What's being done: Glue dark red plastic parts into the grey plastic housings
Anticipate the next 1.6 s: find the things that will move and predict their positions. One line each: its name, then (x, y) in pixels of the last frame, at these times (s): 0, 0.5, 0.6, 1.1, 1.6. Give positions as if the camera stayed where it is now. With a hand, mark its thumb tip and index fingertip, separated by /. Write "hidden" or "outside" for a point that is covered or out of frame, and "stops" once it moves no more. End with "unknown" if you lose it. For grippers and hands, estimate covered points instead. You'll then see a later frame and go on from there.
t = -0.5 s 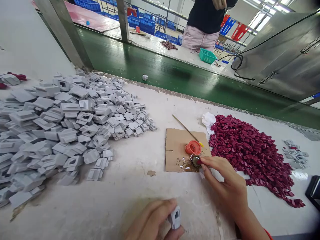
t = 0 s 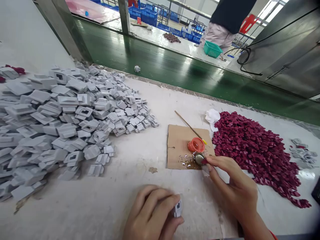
dark red plastic part: (205, 161) (186, 209) (184, 209) (181, 209) (190, 77)
grey plastic housing: (178, 208) (176, 208) (176, 208) (176, 212) (185, 78)
left hand: (175, 213)/(178, 200) (174, 213)/(176, 201) (173, 212)/(177, 200) (176, 216)/(179, 202) (193, 83)/(184, 79)
right hand: (212, 169)/(208, 163) (195, 215)/(187, 213) (193, 216)/(186, 214) (207, 222)/(204, 203) (256, 181)/(267, 170)

